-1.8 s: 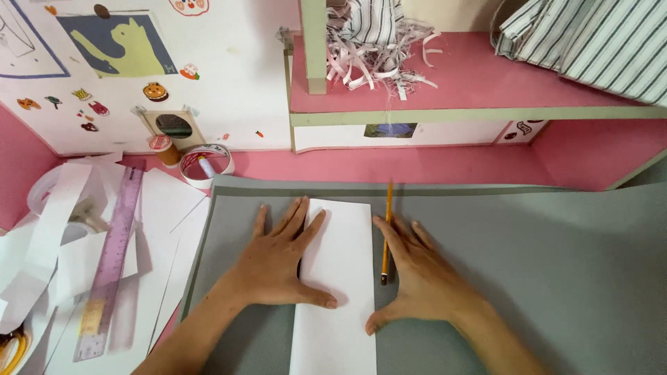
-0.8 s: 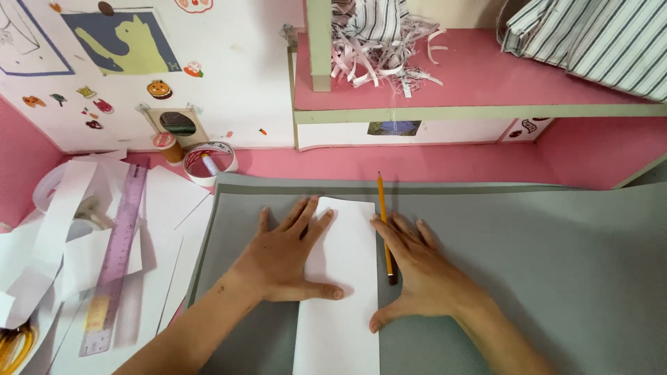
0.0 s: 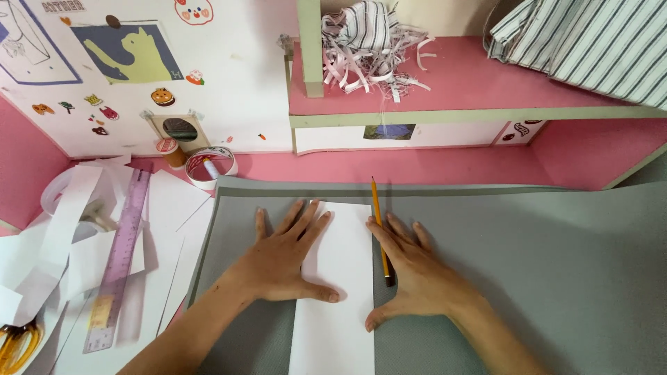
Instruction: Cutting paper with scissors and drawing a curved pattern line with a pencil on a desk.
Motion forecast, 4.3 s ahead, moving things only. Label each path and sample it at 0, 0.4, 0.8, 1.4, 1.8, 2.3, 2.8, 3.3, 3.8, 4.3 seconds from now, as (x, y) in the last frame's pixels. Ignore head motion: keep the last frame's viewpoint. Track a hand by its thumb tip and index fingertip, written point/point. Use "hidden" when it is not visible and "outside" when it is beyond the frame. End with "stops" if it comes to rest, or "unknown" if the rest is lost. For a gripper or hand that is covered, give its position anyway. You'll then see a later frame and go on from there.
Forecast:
folded white paper sheet: (336, 292) (336, 292) (337, 288) (332, 310) (330, 316) (330, 299) (331, 319) (334, 319) (329, 338) (299, 300)
yellow pencil: (380, 231) (381, 230) (357, 238) (353, 243) (351, 248) (349, 248) (350, 249) (352, 252) (355, 244) (423, 244)
left hand: (342, 298)/(329, 212) (342, 298)/(329, 212) (341, 302)/(329, 213) outside/(312, 273) outside/(302, 342) (290, 253)/(308, 229) (300, 295)/(305, 259) outside outside/(321, 368) (311, 325)/(316, 281)
right hand: (365, 335)/(367, 222) (365, 331)/(368, 220) (339, 318)/(348, 225) (334, 328)/(341, 232) (332, 332)/(338, 235) (332, 332)/(338, 235) (329, 334)/(335, 237) (332, 332)/(337, 239) (340, 334)/(344, 228) (439, 225)/(403, 234)

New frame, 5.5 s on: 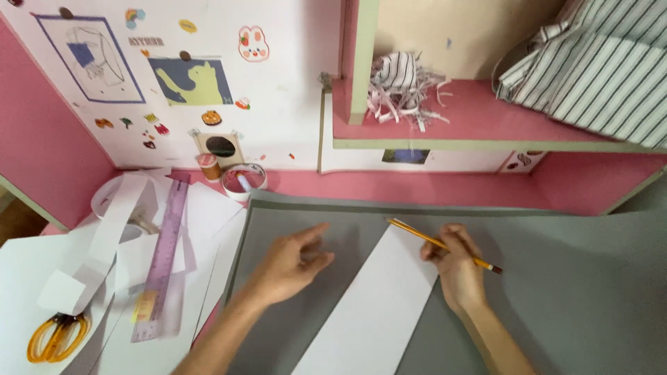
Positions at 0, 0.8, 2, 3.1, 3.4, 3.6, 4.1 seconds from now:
folded white paper sheet: (370, 307) (355, 286) stops
yellow pencil: (443, 246) (439, 252) (428, 252) (433, 246) (433, 244) (432, 246) (430, 249)
left hand: (333, 260)/(333, 231) (325, 320)/(336, 280) stops
right hand: (444, 231)/(442, 238) (444, 252)/(444, 252) (430, 250)/(435, 257) stops

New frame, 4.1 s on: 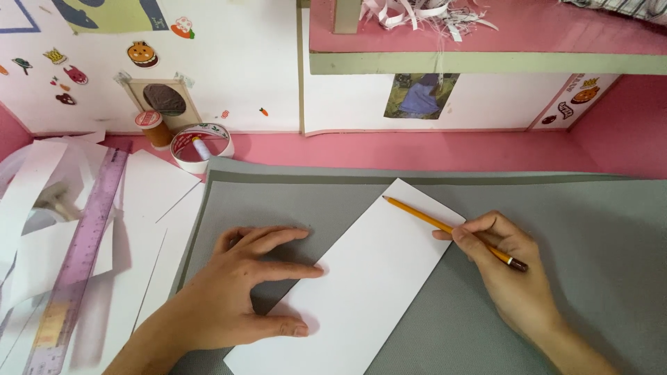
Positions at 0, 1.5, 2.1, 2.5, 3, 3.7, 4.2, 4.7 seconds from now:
yellow pencil: (454, 232) (444, 246) (436, 254) (432, 259) (423, 273) (413, 288) (408, 298) (405, 307)
left hand: (308, 336)/(324, 279) (293, 303)/(324, 278) (298, 306)/(322, 270) (296, 305)/(318, 261) stops
right hand: (457, 228)/(463, 240) (450, 243)/(459, 254) (442, 253)/(448, 260) (437, 261)/(443, 267) (430, 275)/(437, 281) (420, 292)/(431, 297) (413, 302)/(425, 309) (414, 309)/(421, 313)

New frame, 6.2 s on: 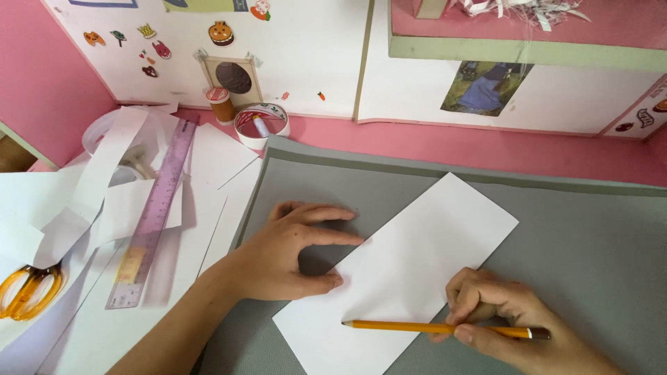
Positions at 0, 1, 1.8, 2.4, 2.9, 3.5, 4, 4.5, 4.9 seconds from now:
folded white paper sheet: (396, 276) (399, 284) (398, 284) (392, 280) (369, 260) (379, 293) (390, 274) (380, 274) (391, 278)
yellow pencil: (446, 328) (456, 352) (497, 271) (568, 209) (546, 221) (550, 226) (597, 215) (621, 227) (535, 230)
left hand: (339, 284)/(363, 247) (340, 285)/(364, 249) (342, 285)/(363, 248) (342, 323)/(360, 235) (332, 313)/(356, 230) (336, 314)/(346, 242) (348, 286)/(370, 240) (340, 273)/(358, 222) (336, 266)/(359, 251)
right hand: (454, 329)/(453, 334) (464, 348)/(475, 355) (535, 267)/(513, 272) (565, 208)/(541, 197) (532, 227)/(517, 210) (571, 217)/(523, 207) (626, 220)/(593, 206) (657, 210)/(619, 207) (531, 227)/(523, 224)

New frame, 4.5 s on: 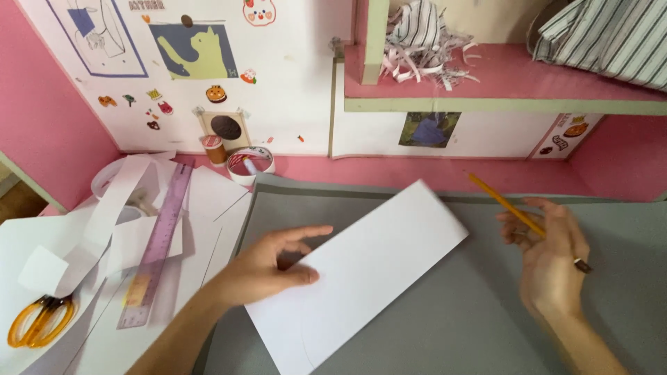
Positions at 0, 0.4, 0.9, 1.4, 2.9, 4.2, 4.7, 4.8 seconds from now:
yellow pencil: (529, 223) (471, 232) (466, 234) (464, 237) (463, 237) (453, 246) (464, 240) (453, 246)
left hand: (320, 276)/(333, 235) (317, 273)/(336, 260) stops
right hand: (549, 207)/(527, 208) (468, 230)/(464, 228) (461, 231)/(455, 227) (460, 230)/(453, 230) (460, 231)/(452, 232) (450, 239)/(445, 240) (458, 233)/(451, 234) (454, 238)/(444, 239)

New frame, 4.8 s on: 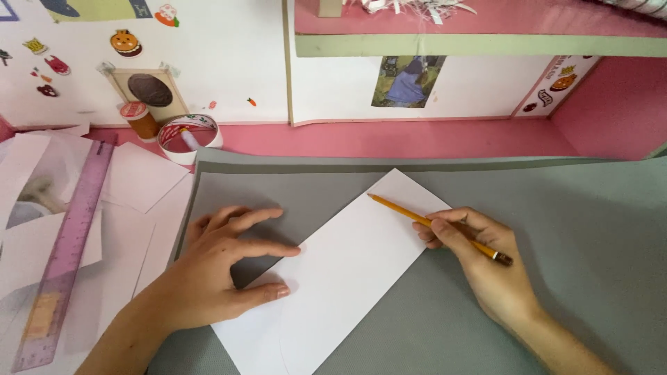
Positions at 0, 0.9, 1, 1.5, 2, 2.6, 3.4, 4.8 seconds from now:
yellow pencil: (439, 228) (436, 230) (428, 238) (424, 242) (440, 229) (477, 210) (473, 224) (420, 247)
right hand: (439, 219)/(428, 220) (429, 225)/(421, 224) (424, 231)/(416, 227) (422, 235)/(414, 232) (430, 229)/(423, 213) (460, 212)/(463, 193) (473, 215)/(455, 203) (420, 243)/(414, 242)

